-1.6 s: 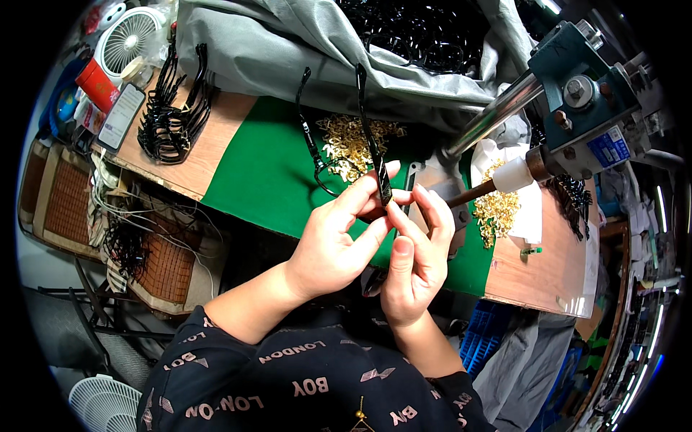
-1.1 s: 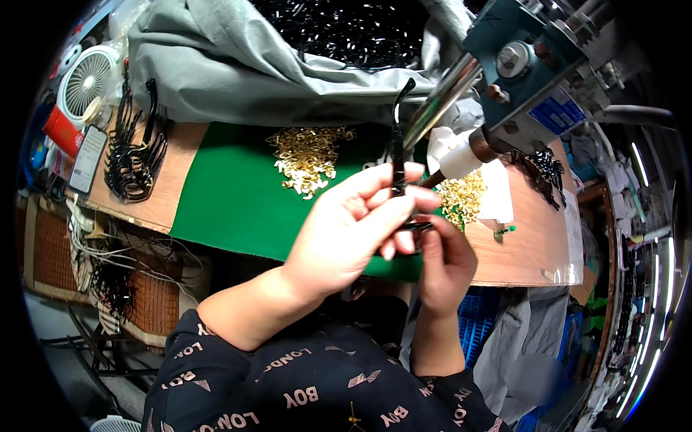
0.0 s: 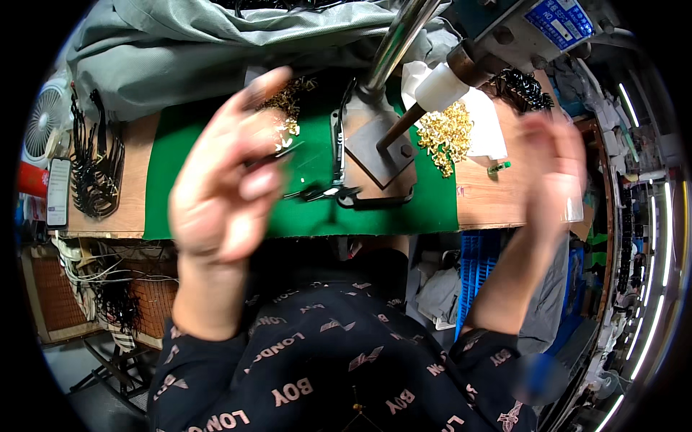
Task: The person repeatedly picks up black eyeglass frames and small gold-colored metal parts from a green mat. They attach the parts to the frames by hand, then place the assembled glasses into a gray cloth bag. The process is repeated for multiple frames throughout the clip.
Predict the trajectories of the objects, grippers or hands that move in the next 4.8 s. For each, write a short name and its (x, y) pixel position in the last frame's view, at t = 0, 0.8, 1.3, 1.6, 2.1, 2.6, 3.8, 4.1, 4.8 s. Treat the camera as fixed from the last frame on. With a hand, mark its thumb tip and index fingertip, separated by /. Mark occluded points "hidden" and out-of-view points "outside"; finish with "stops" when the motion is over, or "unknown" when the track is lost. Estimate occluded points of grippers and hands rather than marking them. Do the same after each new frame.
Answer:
black eyeglass frame: (311, 178) (200, 201) (206, 196) (307, 190) (295, 195) (315, 199) (441, 105) (432, 91) (231, 152)
small gold metal part: hidden hidden (457, 153) (388, 211) (371, 213) hidden hidden hidden hidden
left hand: (241, 122)/(277, 77) (255, 210)/(244, 174) (257, 218)/(254, 181) (367, 220)/(376, 197) (353, 222)/(361, 192) (355, 249)/(373, 164) (471, 128)/(448, 62) (478, 116)/(452, 77) (205, 68)/(196, 43)
right hand: (531, 151)/(533, 130) (435, 155)/(439, 156) (456, 151)/(459, 153) (393, 204)/(399, 198) (364, 224)/(378, 211) (363, 238)/(366, 230) (555, 108)/(548, 94) unknown

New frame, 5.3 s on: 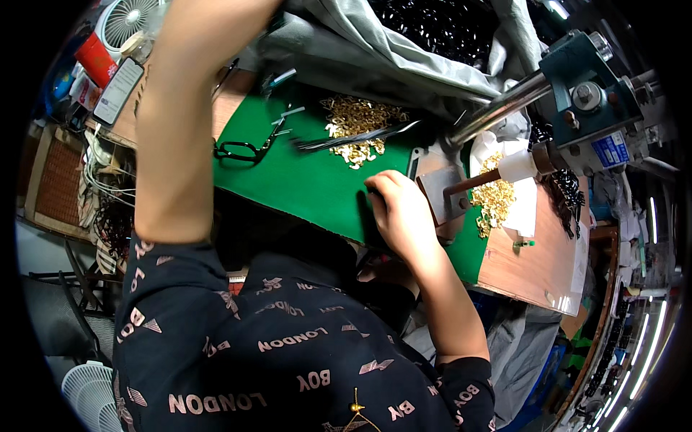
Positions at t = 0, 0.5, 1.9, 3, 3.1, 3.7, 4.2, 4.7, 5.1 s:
black eyeglass frame: hidden (248, 118) (411, 188) (482, 184) (413, 183) (339, 185) (336, 183) (394, 195) (413, 197)
small gold metal part: hidden hidden hidden hidden hidden hidden (496, 217) (438, 230) hidden
left hand: outside (247, 172)/(245, 96) (415, 207)/(425, 188) (500, 177)/(503, 133) (403, 151)/(416, 117) (341, 178)/(340, 129) (368, 229)/(378, 206) (408, 247)/(429, 186) (415, 256)/(449, 197)
right hand: (373, 197)/(374, 186) (366, 180)/(373, 178) (414, 249)/(417, 228) (640, 263)/(651, 224) (554, 235)/(558, 223) (482, 215)/(487, 217) (493, 225)/(496, 215) (441, 233)/(444, 222) (425, 239)/(431, 237)

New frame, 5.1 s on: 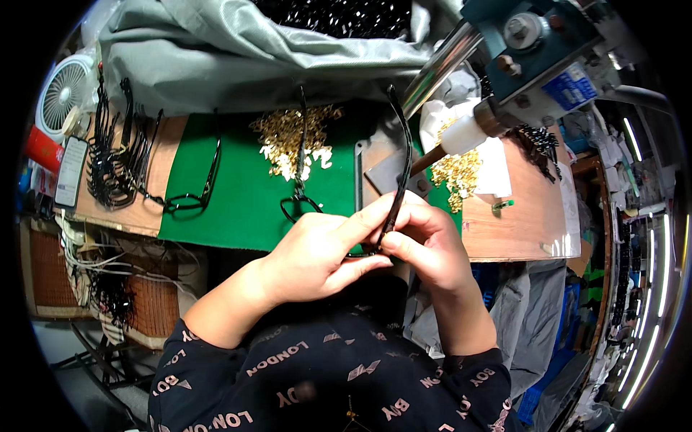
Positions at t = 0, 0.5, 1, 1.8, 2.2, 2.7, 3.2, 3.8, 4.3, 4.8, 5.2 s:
black eyeglass frame: (351, 205) (456, 132) (366, 184) (190, 209) stops
black eyeglass frame: hidden hidden hidden hidden hidden hidden (137, 236) (283, 192) (311, 214) (314, 212) (328, 217)
small gold metal part: hidden hidden hidden hidden hidden hidden hidden (332, 217) (358, 234) (358, 232) (364, 238)
left hand: (376, 261)/(393, 191) (490, 150)/(482, 119) (384, 190)/(344, 113) (398, 30)/(376, 12) (332, 15)/(340, 14) outside (92, 172)/(106, 116) (318, 232)/(315, 187) (346, 252)/(352, 205) (350, 252)/(355, 202) (357, 266)/(366, 212)

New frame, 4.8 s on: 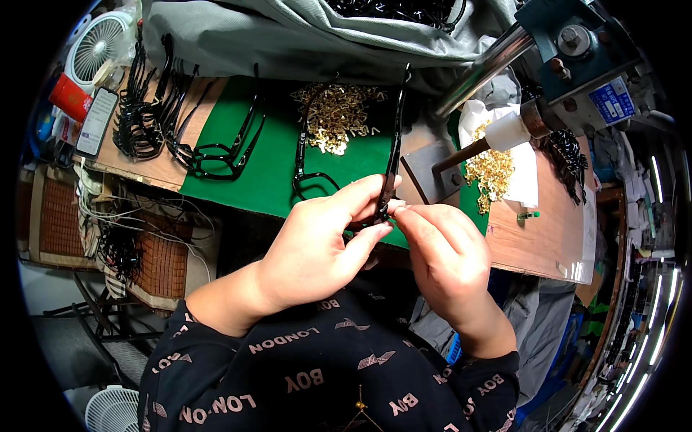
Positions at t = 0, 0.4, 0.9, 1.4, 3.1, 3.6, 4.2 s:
black eyeglass frame: (348, 186) (362, 192) (373, 193) (382, 193) (492, 139) (349, 198) (318, 182)
small gold metal part: (391, 212) (398, 218) (392, 228) hidden hidden hidden hidden
left hand: (379, 232)/(392, 182) (384, 246)/(402, 193) (388, 249)/(407, 205) (400, 219)/(416, 205) (508, 151)/(505, 107) (335, 194)/(331, 139) (365, 231)/(369, 210)
right hand: (410, 237)/(407, 210) (402, 230)/(407, 214) (400, 231)/(415, 209) (408, 221)/(408, 211) unknown

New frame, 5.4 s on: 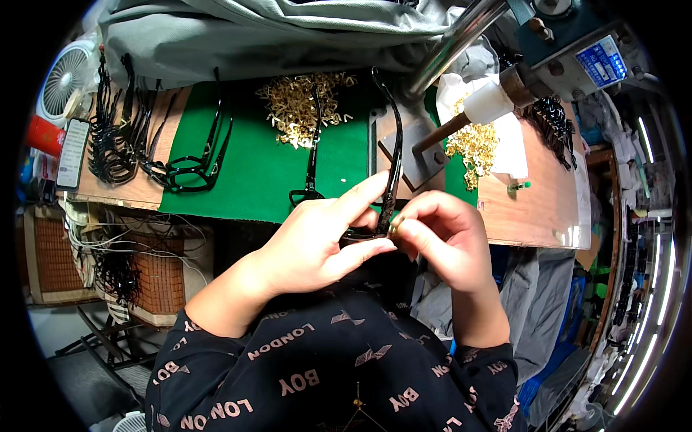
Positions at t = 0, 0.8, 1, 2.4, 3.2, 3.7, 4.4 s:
black eyeglass frame: (351, 194) (363, 190) (362, 189) (362, 181) hidden hidden (197, 184)
black eyeglass frame: hidden hidden hidden hidden outside (456, 123) (271, 220)
left hand: (383, 251)/(387, 174) (385, 243)/(399, 175) (386, 244)/(400, 176) (393, 188)/(341, 99) outside (424, 123)/(413, 108) (209, 297)/(241, 246)
right hand: (400, 228)/(397, 228) (395, 227)/(399, 232) (396, 232)/(404, 232) (644, 190)/(647, 155) (484, 206)/(499, 178) (468, 201)/(419, 188) (309, 142)/(305, 169)

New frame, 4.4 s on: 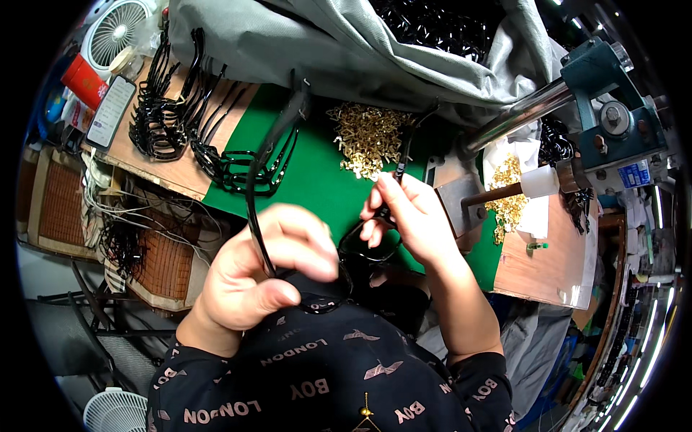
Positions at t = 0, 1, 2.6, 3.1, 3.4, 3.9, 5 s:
black eyeglass frame: (335, 243) (372, 217) (495, 199) (384, 209) (351, 202) (413, 247) (454, 246)
small gold metal part: hidden hidden hidden hidden (504, 216) (475, 271) hidden
left hand: (295, 314)/(324, 268) (401, 272)/(425, 213) (526, 178)/(532, 143) (373, 183)/(354, 128) (403, 222)/(401, 195) (426, 289)/(447, 220) (455, 290)/(486, 220)
right hand: (382, 178)/(370, 201) (422, 266)/(422, 249) (660, 267)/(668, 241) (489, 230)/(494, 225) (504, 218)/(508, 213) (470, 276)/(484, 264) (473, 259)/(476, 255)

